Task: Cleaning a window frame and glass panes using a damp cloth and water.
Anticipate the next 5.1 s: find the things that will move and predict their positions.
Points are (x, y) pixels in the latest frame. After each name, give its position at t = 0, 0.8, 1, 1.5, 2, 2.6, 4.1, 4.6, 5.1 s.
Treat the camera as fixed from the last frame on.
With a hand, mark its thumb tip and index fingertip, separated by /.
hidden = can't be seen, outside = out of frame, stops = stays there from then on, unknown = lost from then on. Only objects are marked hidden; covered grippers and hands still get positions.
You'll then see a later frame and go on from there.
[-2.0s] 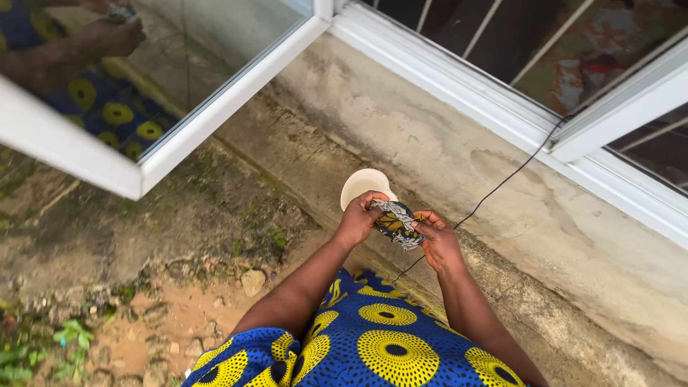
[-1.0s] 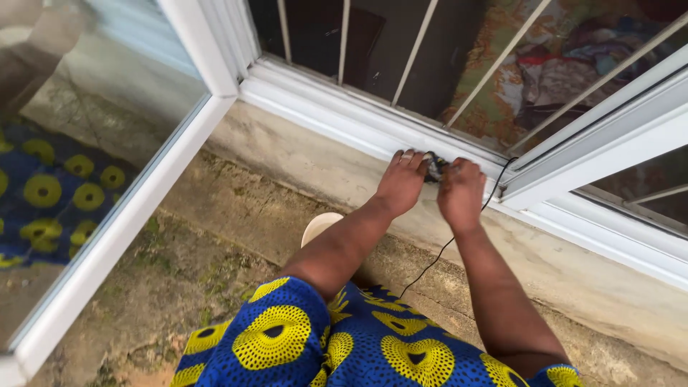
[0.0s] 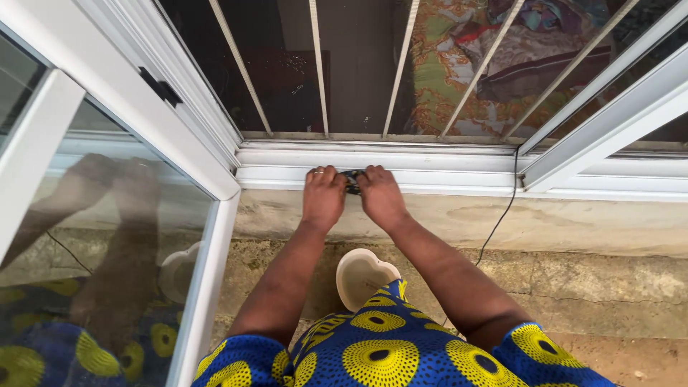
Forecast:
patterned cleaning cloth: (351, 181) (288, 186) (291, 186) (373, 178) (431, 188) (431, 183) (320, 185) (311, 178) (319, 175)
left hand: (342, 185)/(342, 185) (280, 192)/(279, 188) (283, 191)/(284, 186) (363, 183)/(367, 177) (419, 192)/(422, 185) (418, 185)/(422, 177) (308, 190)/(309, 185) (299, 186)/(299, 179) (316, 189)/(312, 178)
right hand: (365, 189)/(361, 182) (299, 193)/(291, 186) (302, 192)/(294, 186) (382, 187)/(380, 180) (439, 196)/(438, 189) (439, 190)/(437, 184) (326, 218)/(326, 183) (323, 220)/(315, 181) (325, 215)/(318, 178)

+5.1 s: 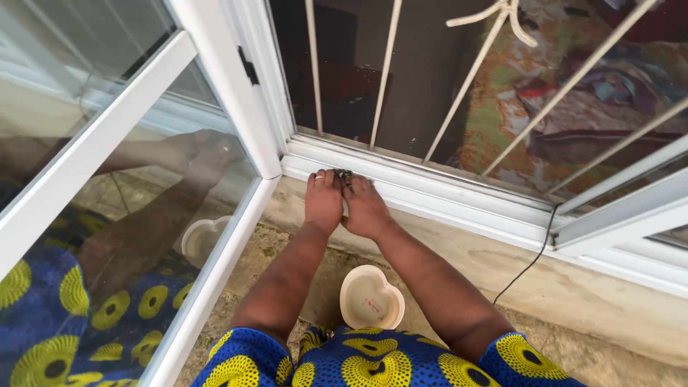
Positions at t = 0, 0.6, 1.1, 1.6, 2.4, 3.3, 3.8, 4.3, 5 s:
patterned cleaning cloth: (343, 177) (395, 187) (461, 226) (480, 238) (346, 186) (334, 181) (344, 191) (383, 206) (445, 231)
left hand: (337, 191)/(335, 179) (392, 211)/(389, 191) (447, 244)/(450, 229) (464, 258)/(467, 238) (340, 206)/(334, 190) (336, 201)/(329, 185) (350, 216)/(338, 194) (379, 227)/(374, 206) (431, 239)/(433, 234)
right hand: (342, 219)/(342, 180) (393, 221)/(395, 193) (457, 250)/(460, 228) (469, 272)/(480, 241) (355, 231)/(353, 199) (350, 225)/(341, 195) (356, 230)/(348, 206) (392, 243)/(388, 226) (458, 250)/(451, 244)

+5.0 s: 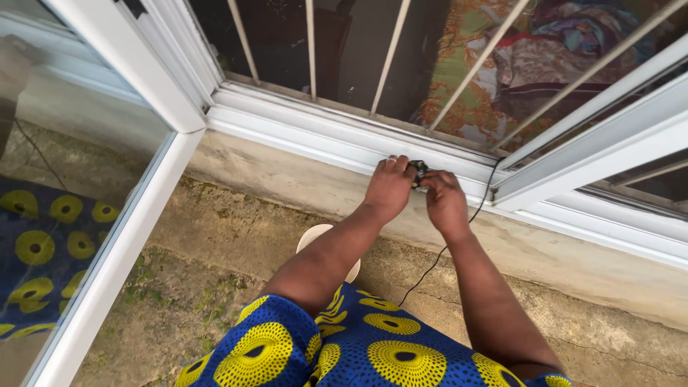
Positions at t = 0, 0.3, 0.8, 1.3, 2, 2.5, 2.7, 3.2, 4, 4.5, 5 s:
patterned cleaning cloth: (418, 172) (440, 165) (460, 176) (410, 158) (326, 142) (304, 133) (311, 122) (314, 123) (428, 160) (472, 178) (489, 185)
left hand: (405, 181)/(408, 176) (427, 174)/(432, 165) (449, 187)/(453, 181) (401, 172)/(404, 166) (332, 160)/(320, 147) (317, 156)/(299, 135) (318, 147)/(309, 129) (324, 149)/(310, 129) (434, 188)/(425, 164) (457, 199)/(457, 193) (472, 198)/(473, 195)
right hand: (431, 189)/(424, 183) (455, 179)/(447, 177) (466, 193)/(466, 184) (415, 181)/(414, 167) (336, 171)/(333, 156) (325, 165)/(313, 138) (319, 166)/(321, 129) (319, 170)/(323, 130) (425, 198)/(432, 170) (456, 211)/(471, 186) (465, 213)/(480, 191)

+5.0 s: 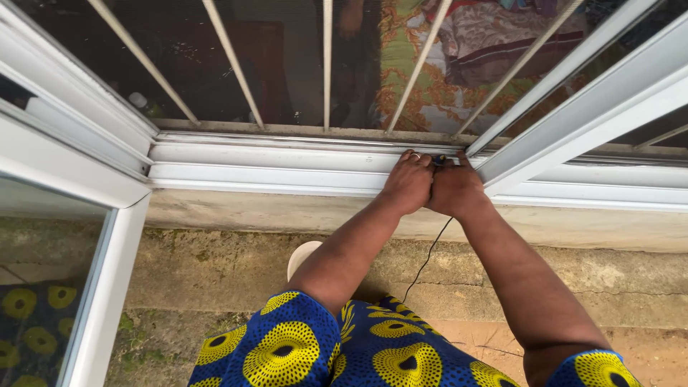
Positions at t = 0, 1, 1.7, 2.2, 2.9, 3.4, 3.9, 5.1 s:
patterned cleaning cloth: (439, 161) (342, 159) (269, 244) (269, 281) (291, 332) (307, 313) (311, 302) (320, 325)
left hand: (424, 179)/(426, 175) (341, 174)/(336, 171) (242, 237)/(247, 234) (238, 279)/(241, 272) (287, 336)/(286, 328) (286, 312)/(282, 303) (303, 333)/(298, 320) (319, 309)/(328, 311)
right hand: (422, 196)/(433, 169) (347, 193)/(350, 168) (289, 246)/(281, 234) (322, 274)/(318, 272) (309, 340)/(305, 329) (329, 311)/(330, 301) (327, 319)/(327, 313) (318, 309)/(317, 310)

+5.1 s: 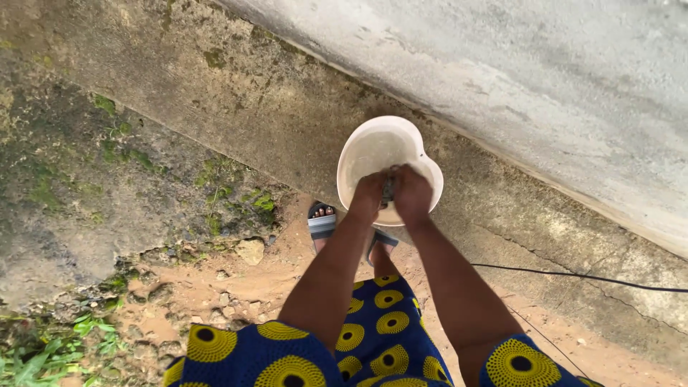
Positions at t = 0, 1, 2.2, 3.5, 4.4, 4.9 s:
patterned cleaning cloth: (388, 189) (384, 163) (376, 163) (388, 191) (386, 184) (393, 178)
left hand: (383, 171)/(394, 175) (377, 166)/(389, 173) (375, 173)/(362, 169) (393, 194)/(393, 194) (386, 183)/(380, 184) (402, 196)/(396, 191)
right hand: (399, 169)/(394, 170) (394, 175)/(397, 170) (390, 174)/(394, 161) (398, 180)/(396, 186) (385, 192)/(390, 190) (393, 212)/(392, 213)

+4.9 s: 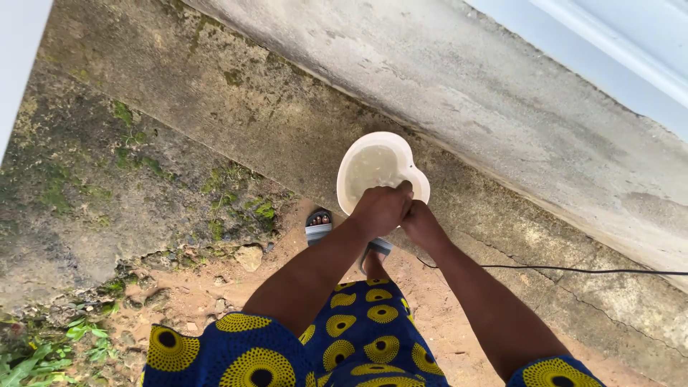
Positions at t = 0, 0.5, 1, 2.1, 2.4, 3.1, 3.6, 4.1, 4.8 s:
patterned cleaning cloth: (400, 185) (410, 177) (422, 167) (512, 64) outside outside outside outside outside
left hand: (409, 199)/(403, 195) (406, 198)/(399, 196) (424, 161)/(411, 144) (505, 67)/(494, 67) outside outside outside outside outside
right hand: (397, 218)/(397, 219) (392, 221)/(393, 223) (423, 181)/(422, 179) (532, 50)/(517, 36) outside outside outside outside outside

